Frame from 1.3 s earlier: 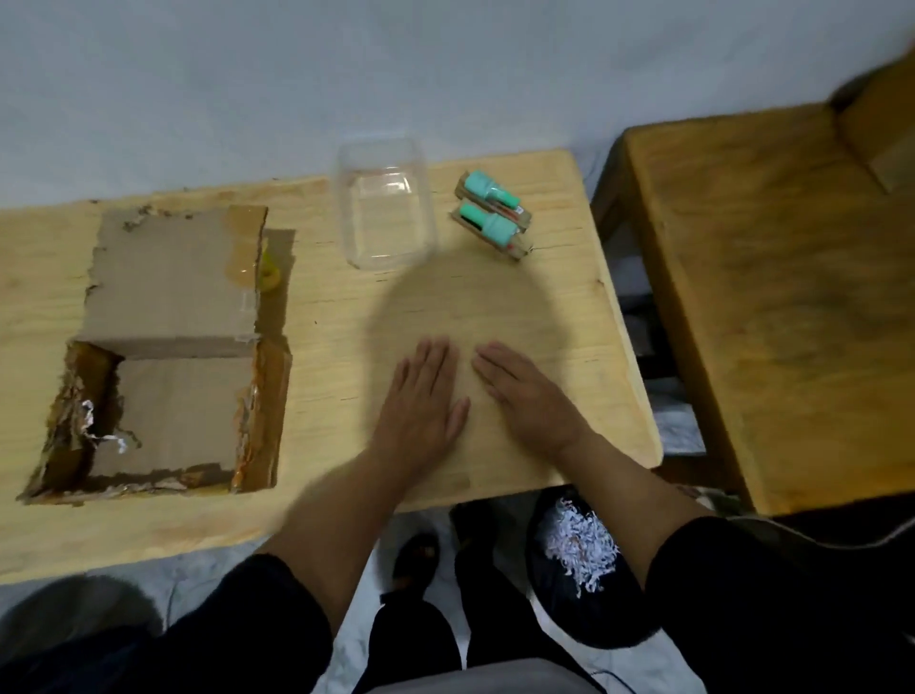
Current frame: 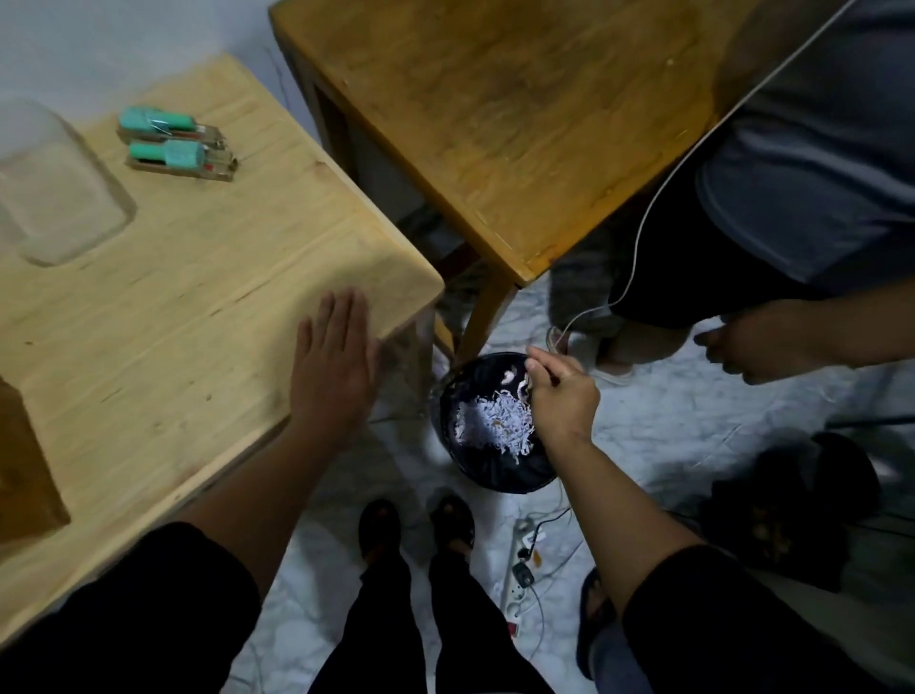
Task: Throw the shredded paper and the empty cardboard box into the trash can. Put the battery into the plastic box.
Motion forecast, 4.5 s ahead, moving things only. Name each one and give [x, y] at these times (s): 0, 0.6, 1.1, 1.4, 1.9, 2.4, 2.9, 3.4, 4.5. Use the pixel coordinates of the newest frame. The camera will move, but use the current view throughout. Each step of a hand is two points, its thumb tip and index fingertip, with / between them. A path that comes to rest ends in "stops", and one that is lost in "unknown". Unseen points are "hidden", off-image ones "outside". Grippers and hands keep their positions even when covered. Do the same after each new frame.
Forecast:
open empty cardboard box: [21, 465] [21, 465] [21, 465] [21, 465] outside [84, 226] [567, 379] [590, 418] [552, 546]
left hand: [375, 338]/[357, 299] [348, 365]/[332, 344] outside outside outside outside [458, 484]/[447, 375] [529, 451]/[526, 382] [441, 24]/outside
right hand: [533, 361]/[529, 350] [460, 350]/[473, 297] [30, 382]/[24, 259] outside outside [68, 472]/[124, 314] [537, 537]/[643, 475] [575, 495]/[638, 441] [547, 40]/outside

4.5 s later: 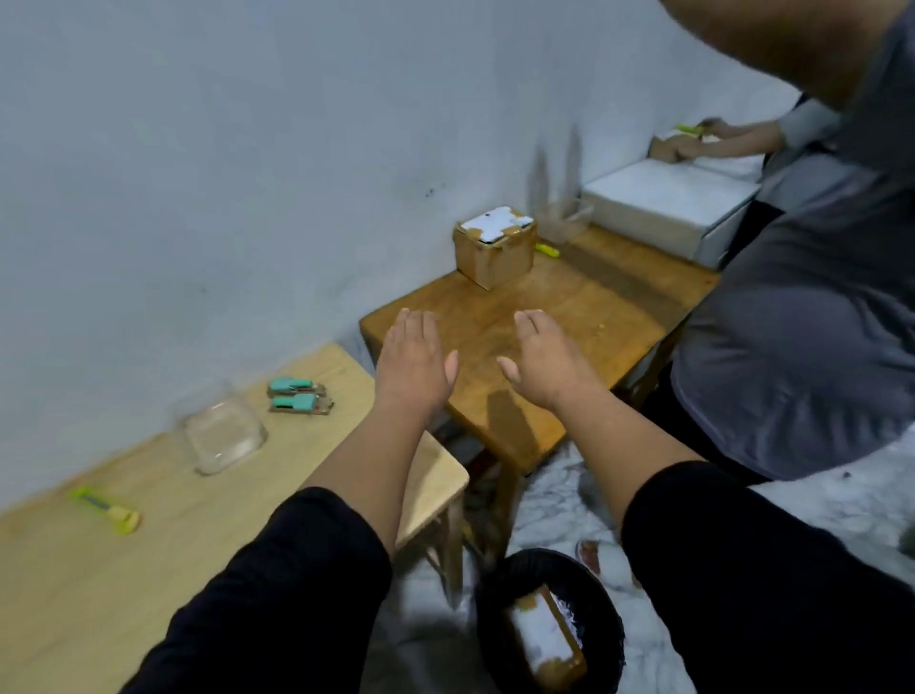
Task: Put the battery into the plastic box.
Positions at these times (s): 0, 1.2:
left hand: [456, 348]/[426, 311] [227, 446]/[164, 443]
right hand: [499, 351]/[521, 302] [292, 421]/[305, 368]

